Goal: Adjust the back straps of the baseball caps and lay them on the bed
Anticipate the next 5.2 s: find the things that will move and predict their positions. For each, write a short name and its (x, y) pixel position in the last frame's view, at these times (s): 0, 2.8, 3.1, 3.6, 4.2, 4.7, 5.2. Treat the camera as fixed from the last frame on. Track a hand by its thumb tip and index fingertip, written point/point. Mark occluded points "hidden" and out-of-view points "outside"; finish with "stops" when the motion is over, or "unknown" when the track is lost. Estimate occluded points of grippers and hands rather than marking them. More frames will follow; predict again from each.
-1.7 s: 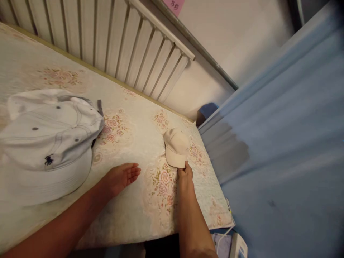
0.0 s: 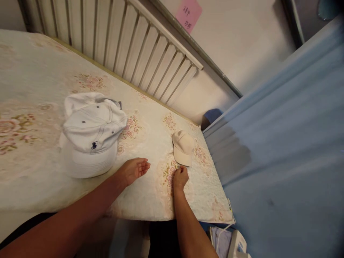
white baseball cap with navy polo logo: (92, 136) (145, 141) (160, 154) (155, 155) (154, 151) (151, 150) (150, 149)
left hand: (147, 161)/(147, 160) (146, 168)/(151, 169) (139, 149)/(138, 148) (151, 154)/(155, 145) (153, 150)/(155, 143) (148, 144)/(151, 141) (148, 144)/(147, 139)

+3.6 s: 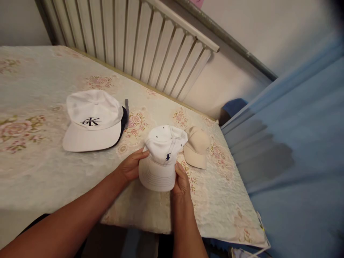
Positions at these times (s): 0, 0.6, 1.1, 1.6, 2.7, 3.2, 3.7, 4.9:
white baseball cap with navy polo logo: (161, 154) (160, 150) (157, 148) (155, 148) (160, 146) (160, 144) (157, 141) (162, 146)
left hand: (152, 154)/(158, 144) (155, 149)/(158, 141) (149, 142)/(153, 139) (148, 142)/(149, 136) (152, 144)/(160, 141) (146, 139)/(152, 133) (147, 141)/(151, 133) (146, 142)/(152, 134)
right hand: (174, 164)/(172, 159) (169, 164)/(169, 159) (156, 172)/(165, 156) (159, 171)/(166, 162) (159, 168)/(158, 161) (166, 166)/(169, 159) (176, 162)/(178, 158) (173, 166)/(172, 169)

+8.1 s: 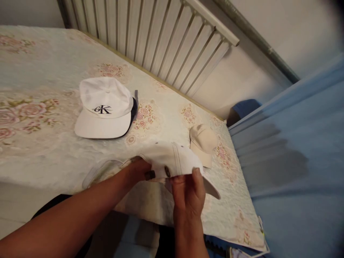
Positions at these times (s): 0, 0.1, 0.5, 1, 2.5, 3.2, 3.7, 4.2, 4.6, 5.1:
white baseball cap with navy polo logo: (171, 161) (169, 160) (176, 159) (176, 161) (173, 172) (164, 169) (166, 172) (169, 171) stops
right hand: (194, 166)/(184, 170) (197, 160)/(189, 164) (199, 155)/(197, 161) (184, 152)/(179, 155) (161, 157)/(161, 164) (169, 155)/(169, 160) (166, 155)/(165, 163) (170, 154)/(169, 167) stops

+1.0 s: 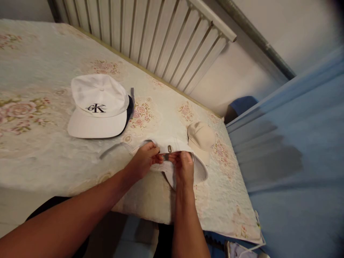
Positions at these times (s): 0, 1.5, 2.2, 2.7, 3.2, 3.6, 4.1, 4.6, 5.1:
white baseball cap with navy polo logo: (173, 159) (170, 171) (162, 168) (164, 171) (166, 170) stops
left hand: (162, 149)/(160, 151) (158, 155)/(157, 165) (128, 150)/(128, 154) (151, 150)/(152, 151) (162, 154)/(157, 156) (161, 145)/(157, 154) (163, 152)/(164, 152) (165, 162)/(162, 164) (164, 164)/(157, 165)
right hand: (181, 150)/(177, 153) (158, 156)/(158, 163) (166, 153)/(167, 159) (163, 154)/(162, 161) (167, 153)/(166, 165) (170, 153)/(167, 161) (170, 153)/(168, 163) stops

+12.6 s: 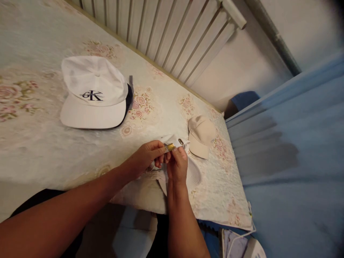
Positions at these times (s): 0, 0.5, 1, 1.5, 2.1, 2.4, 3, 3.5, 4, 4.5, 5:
left hand: (168, 150)/(165, 156) (169, 147)/(163, 154) (168, 147)/(163, 153) (167, 151)/(165, 156) (166, 146)/(163, 145) (166, 147)/(161, 150) (163, 146)/(160, 144) (161, 145)/(160, 151) (158, 152)/(160, 155) (164, 155)/(163, 155) (164, 153)/(165, 151)
right hand: (173, 146)/(173, 154) (173, 146)/(176, 150) (173, 148)/(168, 143) (171, 147)/(167, 143) (169, 148)/(166, 144) (169, 149)/(165, 145) (168, 149)/(164, 147) (170, 147)/(169, 148) (181, 147)/(177, 149) (187, 145)/(182, 148) (185, 146)/(182, 147)

